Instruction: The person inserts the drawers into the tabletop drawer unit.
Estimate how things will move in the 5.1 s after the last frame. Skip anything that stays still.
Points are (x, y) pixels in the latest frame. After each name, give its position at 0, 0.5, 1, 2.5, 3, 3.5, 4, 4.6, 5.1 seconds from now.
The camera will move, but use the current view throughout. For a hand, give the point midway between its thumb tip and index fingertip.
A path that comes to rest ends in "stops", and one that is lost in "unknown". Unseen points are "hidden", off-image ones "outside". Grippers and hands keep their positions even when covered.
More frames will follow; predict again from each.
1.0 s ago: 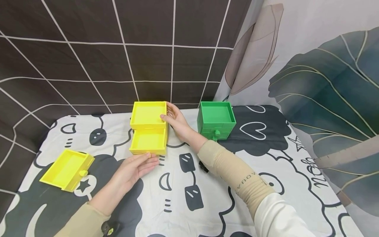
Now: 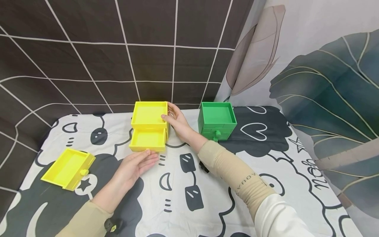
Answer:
yellow plastic drawer with knob: (148, 140) (150, 137) (150, 134) stops
left hand: (155, 152) (158, 147) (157, 140) (156, 132) (156, 132) (152, 137) (148, 149) (135, 163) (123, 168)

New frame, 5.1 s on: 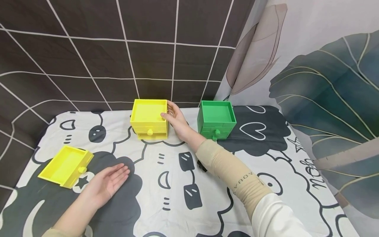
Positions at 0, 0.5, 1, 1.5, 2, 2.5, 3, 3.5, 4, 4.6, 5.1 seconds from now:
yellow plastic drawer with knob: (66, 166) (66, 166) (66, 166) (66, 166) (66, 166) (66, 166) (65, 166) (65, 166) (69, 165) (81, 162) (93, 160)
left hand: (121, 166) (112, 169) (104, 170) (96, 170) (90, 166) (84, 164) (84, 163) (82, 164) (83, 165) (94, 165) (106, 167)

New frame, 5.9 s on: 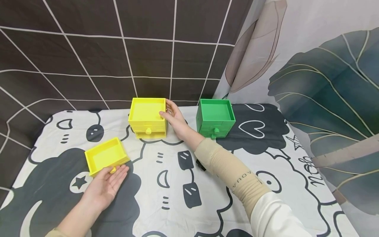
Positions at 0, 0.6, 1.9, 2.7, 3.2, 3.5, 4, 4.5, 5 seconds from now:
yellow plastic drawer with knob: (107, 157) (117, 155) (139, 151) (147, 148) (149, 146) (149, 145) (148, 144) (148, 142) (149, 140)
left hand: (118, 165) (127, 166) (147, 163) (154, 162) (156, 160) (157, 158) (156, 156) (156, 152) (157, 149)

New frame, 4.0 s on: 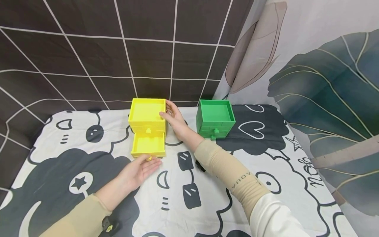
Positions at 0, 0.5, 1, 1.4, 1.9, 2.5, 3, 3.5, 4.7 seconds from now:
yellow plastic drawer with knob: (148, 145) (148, 143) (149, 141) (149, 140) (149, 139) stops
left hand: (156, 156) (155, 152) (157, 150) (157, 149) (157, 145) (157, 139) (156, 136) (156, 135) (143, 144)

